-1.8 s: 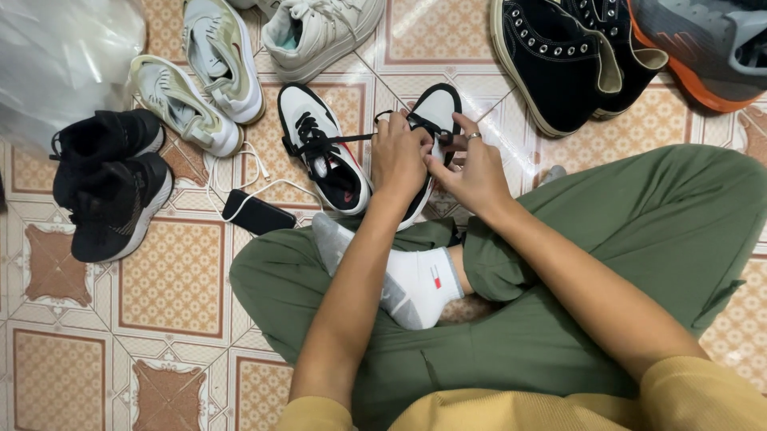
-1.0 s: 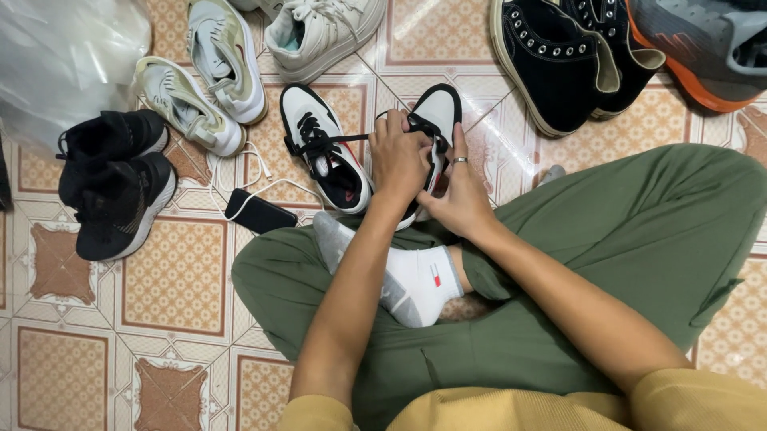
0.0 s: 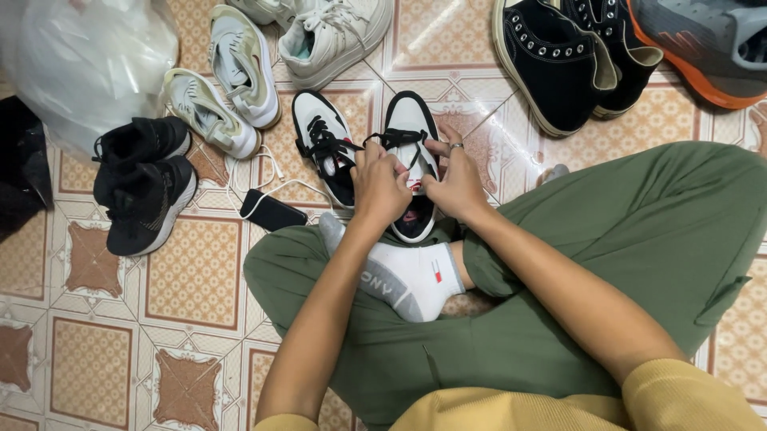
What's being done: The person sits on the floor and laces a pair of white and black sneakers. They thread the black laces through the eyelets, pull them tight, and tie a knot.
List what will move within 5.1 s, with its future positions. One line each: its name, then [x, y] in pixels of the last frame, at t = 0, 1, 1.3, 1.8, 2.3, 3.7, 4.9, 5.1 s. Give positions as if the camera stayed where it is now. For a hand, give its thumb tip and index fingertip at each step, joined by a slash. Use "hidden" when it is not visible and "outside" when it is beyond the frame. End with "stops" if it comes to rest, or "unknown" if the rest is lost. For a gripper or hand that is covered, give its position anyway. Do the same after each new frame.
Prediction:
black shoelace: [405, 140] [400, 144] [385, 141] [395, 130] [414, 127] [400, 140] [402, 154] [398, 170]
left hand: [406, 177]/[400, 179] [398, 205]/[394, 206] [396, 202]/[394, 202] [398, 199]/[394, 200] [391, 194]/[389, 196] [394, 168]/[391, 163] [390, 205]/[388, 213] [382, 228]/[382, 236]
right hand: [430, 180]/[442, 123] [425, 167]/[414, 145] [402, 149]/[401, 139] [426, 111]/[420, 104] [478, 102]/[479, 105] [402, 163]/[412, 140] [414, 158]/[416, 142] [416, 159]/[417, 143]

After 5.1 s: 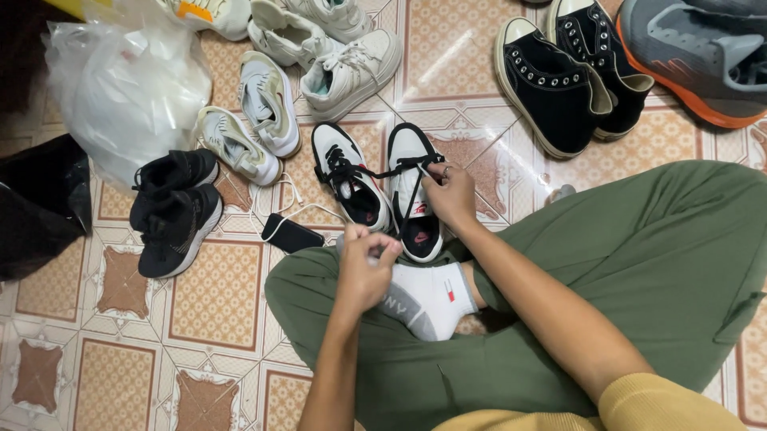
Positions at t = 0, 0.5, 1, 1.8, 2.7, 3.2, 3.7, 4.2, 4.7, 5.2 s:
black shoelace: [411, 192] [403, 227] [399, 252] [404, 279] [481, 141] [507, 126] [515, 129] [511, 132] [495, 138] [491, 141]
left hand: [396, 245]/[396, 252] [380, 314]/[381, 325] [371, 367]/[368, 380] [398, 428]/[407, 426] [431, 207]/[396, 186] [449, 201]/[419, 184] [435, 192]/[419, 187] [421, 184]/[411, 186] [396, 181]/[391, 188] [413, 192]/[393, 188]
right hand: [428, 181]/[429, 167] [426, 181]/[427, 171] [429, 183]/[429, 171] [413, 190]/[414, 183] [594, 49]/[582, 56] outside/[687, 6] [719, 16]/[692, 19] [705, 9]/[676, 25] [667, 23]/[649, 34] [695, 25]/[675, 36]

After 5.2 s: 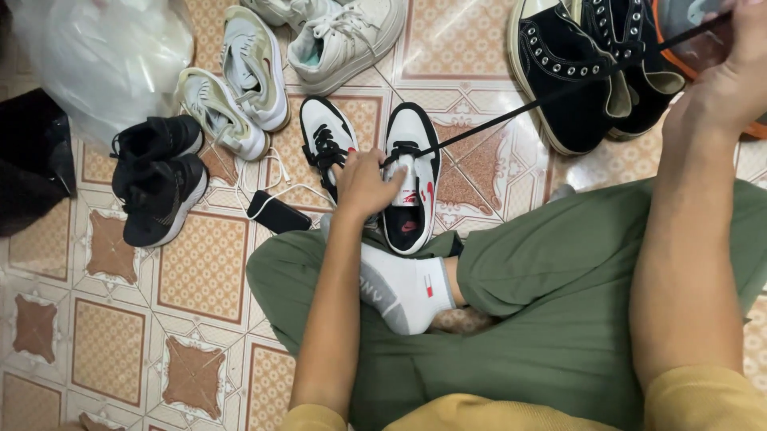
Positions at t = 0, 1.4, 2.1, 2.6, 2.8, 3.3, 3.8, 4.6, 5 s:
white and black sneaker: [411, 178] [411, 178] [411, 178] [462, 172] [459, 171] [457, 177] [458, 174] stops
black shoelace: [491, 123] [513, 142] [457, 131] [428, 131] [425, 129] [430, 135] [439, 138] stops
left hand: [403, 170]/[383, 164] [438, 160]/[430, 173] [420, 101]/[404, 99] [446, 147]/[442, 138] [445, 144]/[446, 128] [437, 146]/[445, 137] [431, 147]/[430, 136] [438, 150]/[435, 142] [442, 157]/[441, 147]
right hand: [752, 5]/[724, 17] [718, 14]/[731, 27] [492, 118]/[475, 113] [467, 135]/[447, 131] [464, 133]/[450, 131] [464, 134]/[457, 133] [462, 144]/[458, 146] [452, 169]/[454, 162] [452, 158]/[456, 152]

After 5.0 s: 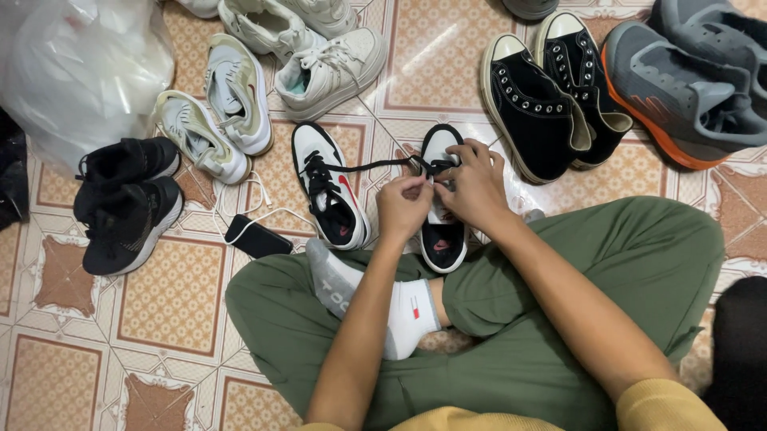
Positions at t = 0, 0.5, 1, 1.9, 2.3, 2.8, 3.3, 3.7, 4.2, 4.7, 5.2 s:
black shoelace: [424, 166] [422, 167] [423, 173] [476, 210] [507, 222] [498, 235] [488, 246] [436, 192] [412, 168] [394, 194] [427, 174]
left hand: [428, 186]/[426, 177] [423, 194]/[424, 177] [417, 196]/[426, 176] [413, 202]/[420, 183] [414, 204]/[422, 183] [414, 204]/[421, 186] [429, 201]/[430, 186] [439, 192]/[437, 189] [448, 251]/[434, 243] [342, 237]/[358, 256] [379, 236]/[366, 219]
right hand: [437, 187]/[440, 182] [434, 184]/[440, 185] [453, 196]/[456, 200] [620, 269]/[616, 255] [712, 298]/[704, 293] [682, 342]/[684, 336] [616, 390]/[617, 399] [454, 260]/[462, 266] [417, 178]/[428, 170] [422, 171]/[428, 159] [436, 115]/[446, 107]

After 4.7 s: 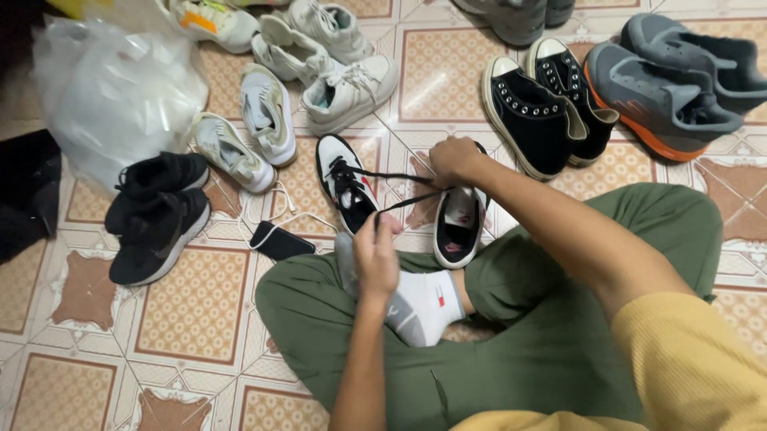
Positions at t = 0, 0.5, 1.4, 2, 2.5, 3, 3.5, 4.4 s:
white and black sneaker: [460, 205] [464, 203] [472, 205] [472, 205] [472, 205] [472, 205] [470, 213] [479, 219]
black shoelace: [422, 192] [457, 164] [496, 145] [524, 163] [469, 170] [453, 178] [459, 183] [468, 186]
left hand: [386, 216]/[399, 235] [417, 219]/[406, 202] [464, 154]/[459, 144] [490, 143]/[493, 127] [443, 155]/[438, 147] [406, 179]/[398, 187] [459, 202]/[455, 202] [476, 202]/[475, 196]
right hand: [441, 178]/[445, 170] [460, 117]/[468, 111] [691, 105]/[682, 75] [599, 216]/[593, 206] [500, 190]/[502, 185] [494, 182]/[498, 180] [487, 190]/[489, 188] [488, 197]/[488, 204]

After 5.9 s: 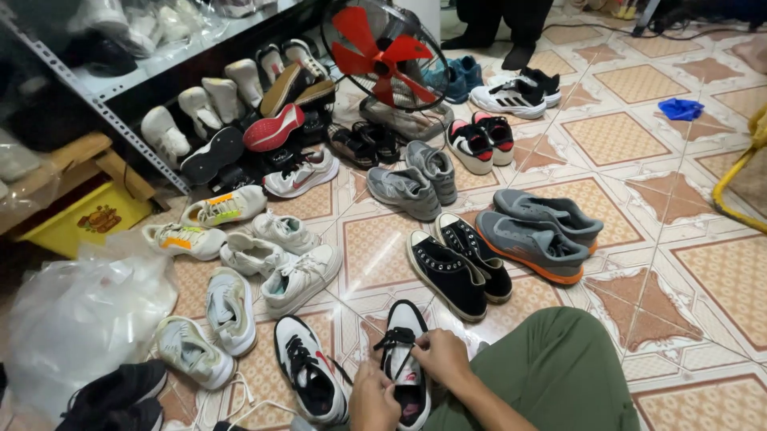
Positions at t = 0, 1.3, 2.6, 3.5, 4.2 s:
white and black sneaker: [406, 363] [407, 355] [401, 334] [409, 356] [394, 364]
black shoelace: [395, 342] [382, 420] [388, 330] [438, 326] [427, 329]
left hand: [388, 392]/[388, 394] outside [375, 363]/[372, 369] [399, 349]/[383, 337] [379, 369]/[369, 358]
right hand: [417, 352]/[421, 345] [420, 345]/[425, 339] [402, 369]/[393, 357] [527, 261]/[519, 264] [530, 265]/[518, 265]

